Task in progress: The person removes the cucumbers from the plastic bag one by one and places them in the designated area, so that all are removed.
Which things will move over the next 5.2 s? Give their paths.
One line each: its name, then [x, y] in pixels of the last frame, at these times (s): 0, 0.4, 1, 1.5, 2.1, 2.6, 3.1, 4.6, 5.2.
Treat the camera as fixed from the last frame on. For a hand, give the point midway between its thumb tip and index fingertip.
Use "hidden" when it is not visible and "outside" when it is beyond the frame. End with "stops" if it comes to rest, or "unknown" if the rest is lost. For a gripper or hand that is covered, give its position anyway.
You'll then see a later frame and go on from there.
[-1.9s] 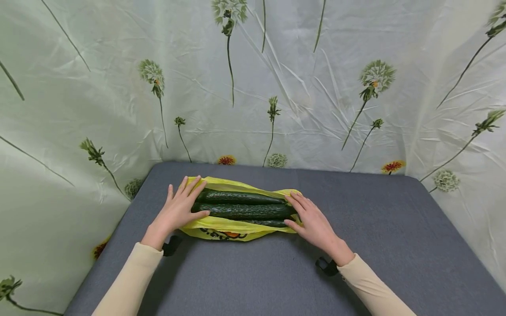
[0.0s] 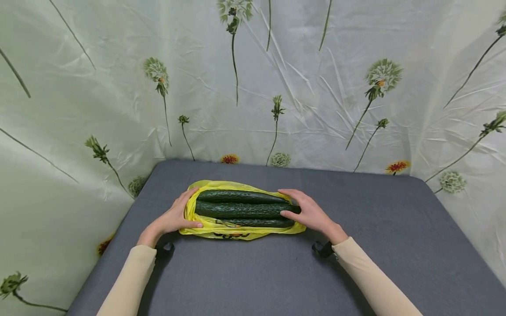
long dark green cucumber: [250, 210] [250, 210] [250, 210] [250, 210] [250, 209] [252, 210] [256, 209] [294, 193] [308, 186]
right hand: [277, 203] [260, 205] [236, 211] [227, 214] [228, 212] [230, 212] [237, 211] [278, 193] [293, 186]

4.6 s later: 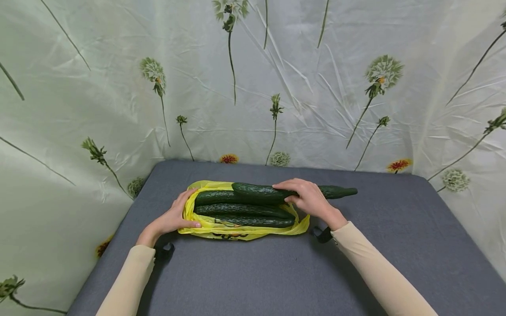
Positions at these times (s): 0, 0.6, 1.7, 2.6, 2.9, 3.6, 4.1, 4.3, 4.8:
long dark green cucumber: [293, 193] [308, 185] [330, 181] [336, 178] stops
right hand: [277, 194] [292, 187] [314, 180] [322, 176] [326, 175] [327, 173] [329, 174] stops

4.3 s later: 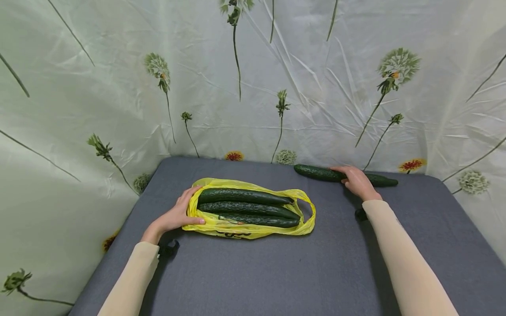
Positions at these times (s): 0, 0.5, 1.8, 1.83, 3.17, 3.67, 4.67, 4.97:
right hand: [338, 174] [339, 172] [326, 179] [326, 180] [262, 191] [246, 195] [233, 196] [230, 197]

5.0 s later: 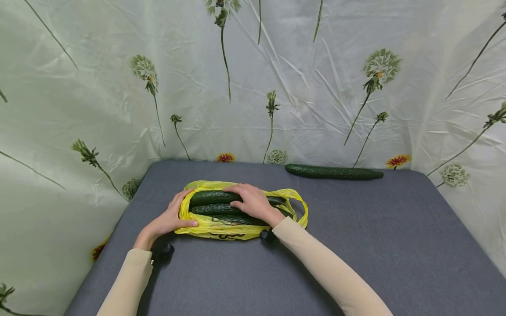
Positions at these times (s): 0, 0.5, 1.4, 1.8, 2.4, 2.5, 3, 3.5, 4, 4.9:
tapered green cucumber: [237, 197] [238, 198] [246, 198] [250, 196] [262, 194] [265, 194] [275, 192] [286, 189] [295, 187] [315, 187]
right hand: [223, 198] [223, 197] [239, 196] [246, 195] [256, 193] [258, 192] [268, 190] [278, 189] [288, 188] [308, 186]

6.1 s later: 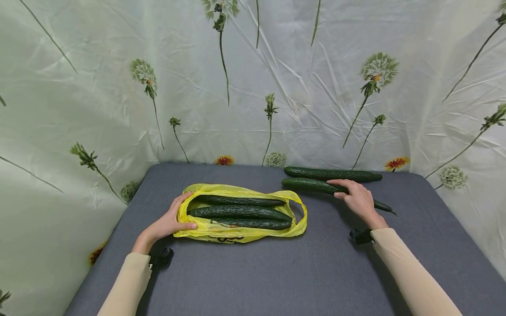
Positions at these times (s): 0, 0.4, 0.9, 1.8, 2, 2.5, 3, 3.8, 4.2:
tapered green cucumber: [338, 190] [345, 189] [348, 189] [348, 186] stops
right hand: [330, 188] [335, 188] [339, 186] [342, 184] [343, 183] [345, 182] [345, 183] [337, 183] [332, 186]

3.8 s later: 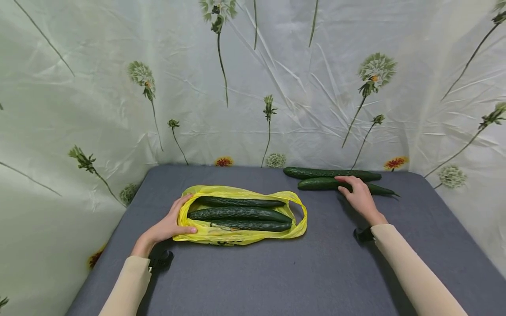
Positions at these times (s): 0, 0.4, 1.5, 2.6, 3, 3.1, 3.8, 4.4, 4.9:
right hand: [337, 184] [332, 186] [310, 194] [278, 200] [262, 209] [258, 211] [237, 221] [230, 224] [228, 229]

